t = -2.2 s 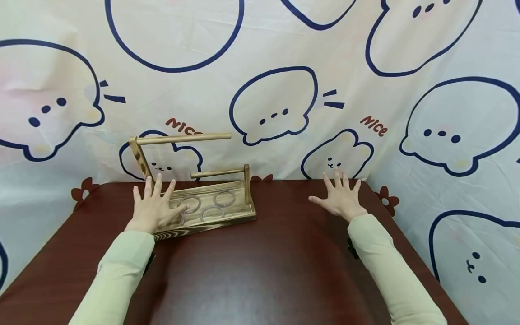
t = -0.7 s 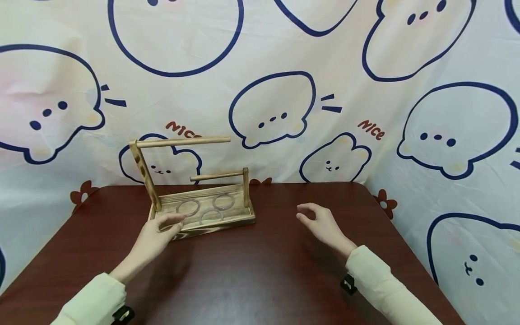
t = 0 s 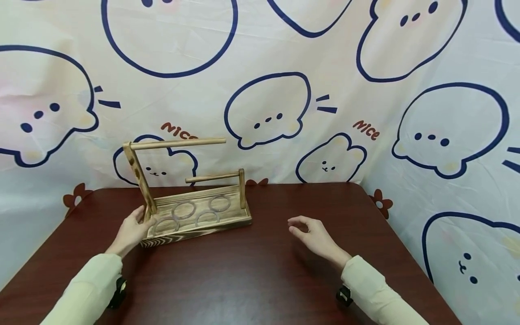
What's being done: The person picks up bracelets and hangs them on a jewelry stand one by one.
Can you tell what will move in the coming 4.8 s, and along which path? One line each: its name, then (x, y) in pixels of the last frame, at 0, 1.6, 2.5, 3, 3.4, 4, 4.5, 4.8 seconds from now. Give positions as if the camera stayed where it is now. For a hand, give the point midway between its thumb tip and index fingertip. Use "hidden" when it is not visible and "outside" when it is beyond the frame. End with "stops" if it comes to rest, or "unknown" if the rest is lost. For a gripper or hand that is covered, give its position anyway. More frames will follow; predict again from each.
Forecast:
wooden jewelry stand: (196, 206) (200, 208) (200, 208) (206, 208) (215, 209) (226, 210) (235, 212) (239, 213)
translucent pale bracelet: (219, 204) (219, 204) (224, 206) (230, 207) (237, 208) (248, 211) (257, 214) (260, 215)
translucent pale bracelet: (207, 219) (207, 219) (212, 221) (217, 223) (225, 224) (236, 227) (244, 229) (248, 230)
left hand: (145, 209) (151, 224) unknown
right hand: (282, 225) (252, 210) (240, 208) (246, 210) (254, 213) (265, 216) (273, 218) (278, 220)

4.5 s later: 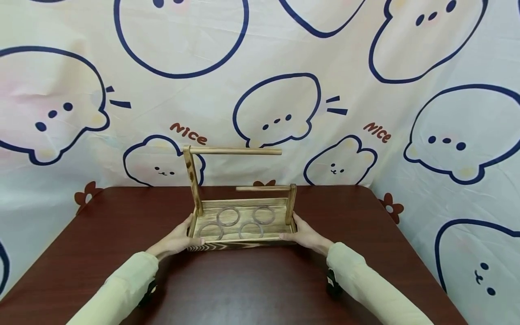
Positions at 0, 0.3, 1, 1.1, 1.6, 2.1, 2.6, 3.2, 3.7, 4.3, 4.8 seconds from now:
wooden jewelry stand: (242, 213) (246, 214) (253, 217) stops
translucent pale bracelet: (264, 216) (268, 217) (274, 221) (275, 221) (279, 224) stops
translucent pale bracelet: (251, 231) (255, 232) (262, 236) (262, 237) (266, 239) stops
left hand: (194, 226) (198, 228) (205, 231) (205, 231) (207, 234) (208, 234) (208, 231) (237, 225) (257, 221) (276, 218) (282, 219)
right hand: (280, 220) (285, 223) (293, 228) (294, 228) unknown

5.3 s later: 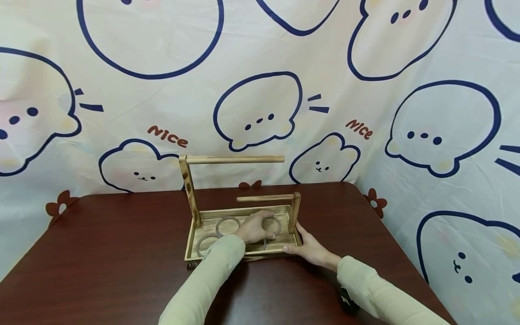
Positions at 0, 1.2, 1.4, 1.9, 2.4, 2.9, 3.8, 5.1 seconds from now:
translucent pale bracelet: (271, 225) (275, 226) (274, 226) (266, 228) (256, 232) (254, 236) (230, 229) (238, 198)
left hand: (270, 224) (274, 224) (273, 221) (266, 225) (259, 231) (254, 235) (229, 227) (238, 196)

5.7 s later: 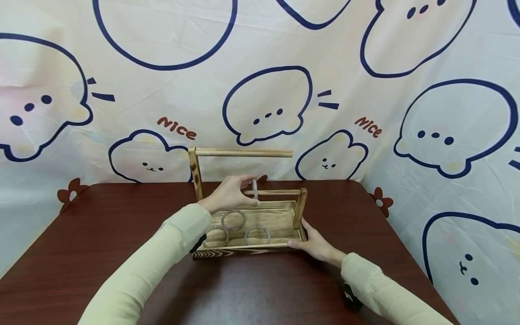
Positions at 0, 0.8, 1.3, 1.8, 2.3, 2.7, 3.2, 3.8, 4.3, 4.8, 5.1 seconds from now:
translucent pale bracelet: (255, 190) (271, 189) (281, 190) (284, 194) (286, 197) stops
left hand: (255, 189) (270, 188) (280, 189) (284, 192) (285, 196) (285, 196) (285, 189) (269, 176) (248, 185) (241, 213) (242, 222)

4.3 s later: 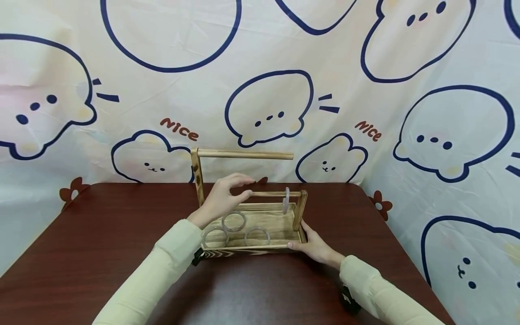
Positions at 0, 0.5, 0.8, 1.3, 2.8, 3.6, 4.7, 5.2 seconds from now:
translucent pale bracelet: (257, 237) (257, 237) (257, 237) (257, 237) (262, 230) (264, 230) (255, 214) (246, 215)
left hand: (250, 186) (242, 214) (243, 223) (249, 232) (257, 227) (264, 229) (254, 213) (241, 213)

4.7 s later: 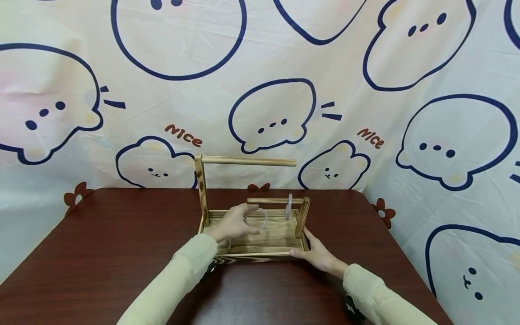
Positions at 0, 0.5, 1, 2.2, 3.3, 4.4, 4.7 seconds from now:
translucent pale bracelet: (258, 219) (249, 221) (238, 216) (244, 202) (262, 202) (265, 205) (265, 206)
left hand: (256, 219) (244, 218) (235, 214) (243, 200) (260, 200) stops

